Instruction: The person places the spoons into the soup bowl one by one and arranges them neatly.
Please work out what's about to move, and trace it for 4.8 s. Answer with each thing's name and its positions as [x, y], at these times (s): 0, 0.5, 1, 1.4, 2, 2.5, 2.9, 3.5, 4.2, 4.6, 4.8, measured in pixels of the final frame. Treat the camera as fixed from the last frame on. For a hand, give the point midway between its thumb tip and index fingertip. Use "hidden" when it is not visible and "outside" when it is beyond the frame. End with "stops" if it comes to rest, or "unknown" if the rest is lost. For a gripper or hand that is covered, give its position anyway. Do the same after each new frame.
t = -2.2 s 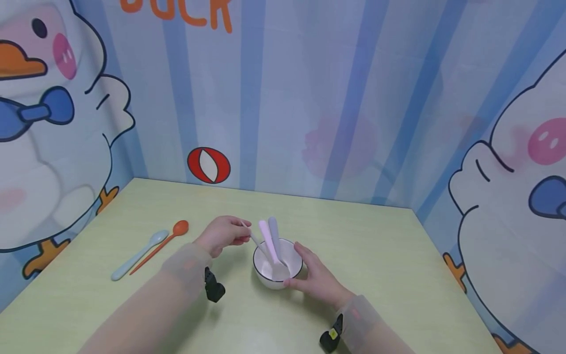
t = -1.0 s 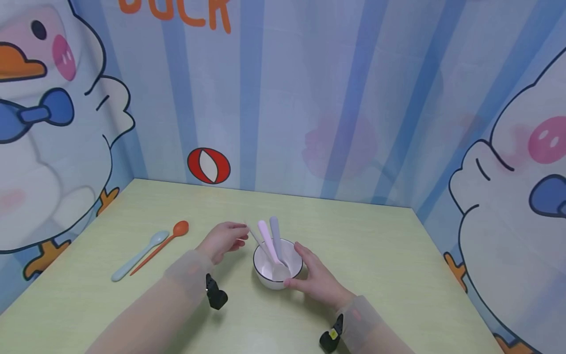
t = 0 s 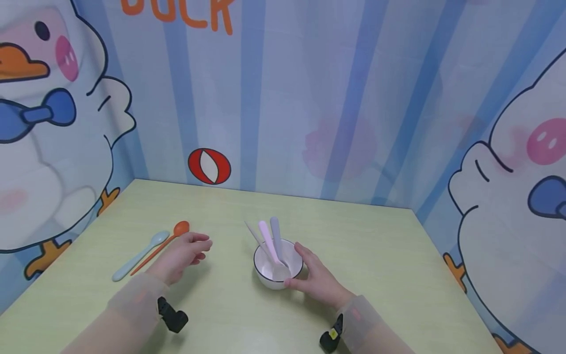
orange spoon: [162, 247] [162, 247] [162, 247] [162, 247] [163, 246] [169, 248] [175, 249] [175, 249] [178, 243] stops
left hand: [217, 235] [192, 239] [169, 239] [163, 245] [162, 251] [168, 252] [173, 252] [169, 257] [173, 245] [175, 241] [177, 240]

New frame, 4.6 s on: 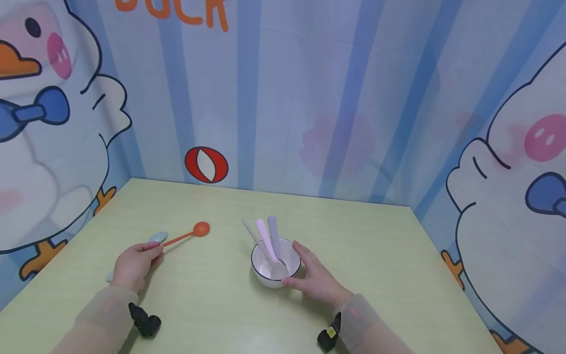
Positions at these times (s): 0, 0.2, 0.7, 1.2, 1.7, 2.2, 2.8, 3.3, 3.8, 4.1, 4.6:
orange spoon: [174, 240] [174, 239] [174, 238] [179, 235] [182, 231] [187, 228] [196, 225] [209, 221] [225, 226] [237, 233] [248, 245]
left hand: [172, 240] [174, 239] [173, 235] [173, 231] [174, 227] [177, 224] [186, 219] [197, 215] [213, 217] [223, 222] [234, 229]

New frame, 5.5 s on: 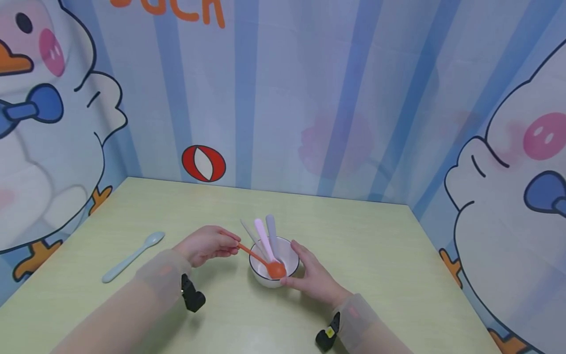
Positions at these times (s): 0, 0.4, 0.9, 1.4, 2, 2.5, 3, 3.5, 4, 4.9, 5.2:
left hand: [242, 235] [245, 234] [247, 231] [248, 230] [250, 228] [237, 232] [215, 238] [182, 238] [154, 237] [141, 254] [145, 254]

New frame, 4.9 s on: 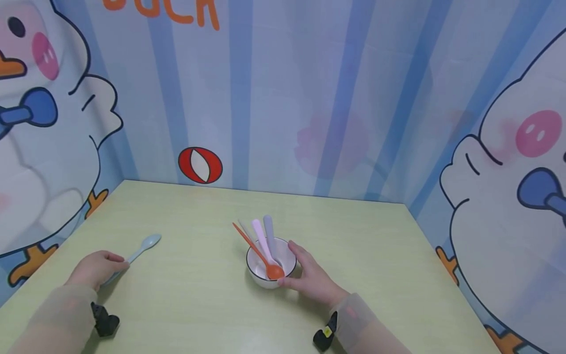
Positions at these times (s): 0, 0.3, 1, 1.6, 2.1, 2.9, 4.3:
light blue spoon: [131, 259] [135, 259] [164, 258] [190, 260] [198, 260] [205, 267] [208, 260]
left hand: [138, 257] [142, 257] [170, 255] [194, 257] [202, 259] [206, 265] [204, 256]

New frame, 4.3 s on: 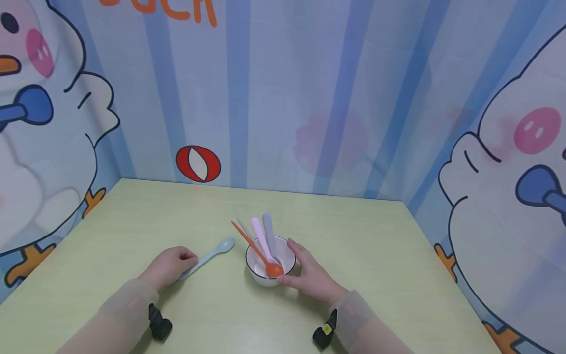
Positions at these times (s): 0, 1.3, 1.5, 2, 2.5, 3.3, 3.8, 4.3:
light blue spoon: [207, 259] [205, 260] [203, 258] [202, 253] [203, 251] [197, 236] [199, 228] [235, 239]
left hand: [203, 254] [198, 265] [197, 259] [196, 247] [196, 246] [187, 228] [188, 221] [223, 226]

